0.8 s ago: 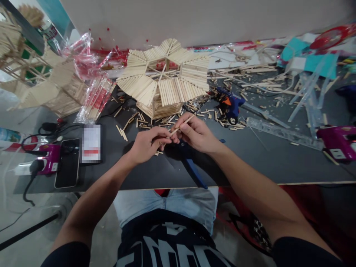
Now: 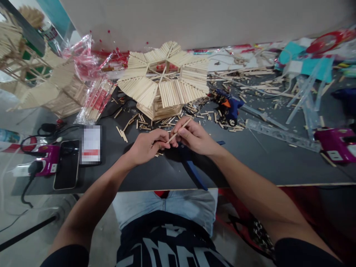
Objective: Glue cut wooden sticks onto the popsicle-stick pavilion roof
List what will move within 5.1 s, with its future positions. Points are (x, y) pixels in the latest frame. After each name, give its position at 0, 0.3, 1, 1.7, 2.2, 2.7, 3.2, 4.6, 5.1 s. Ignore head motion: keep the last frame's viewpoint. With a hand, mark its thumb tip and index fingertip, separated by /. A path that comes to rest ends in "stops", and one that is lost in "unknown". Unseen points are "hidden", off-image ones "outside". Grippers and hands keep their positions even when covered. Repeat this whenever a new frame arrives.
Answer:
left hand: (161, 142)/(167, 145) (162, 144)/(167, 148) (166, 142)/(169, 143) (161, 143)/(167, 146) (163, 141)/(167, 145) (168, 139)/(169, 137) (167, 141)/(164, 141) (171, 143)/(167, 142) (169, 144)/(165, 144)

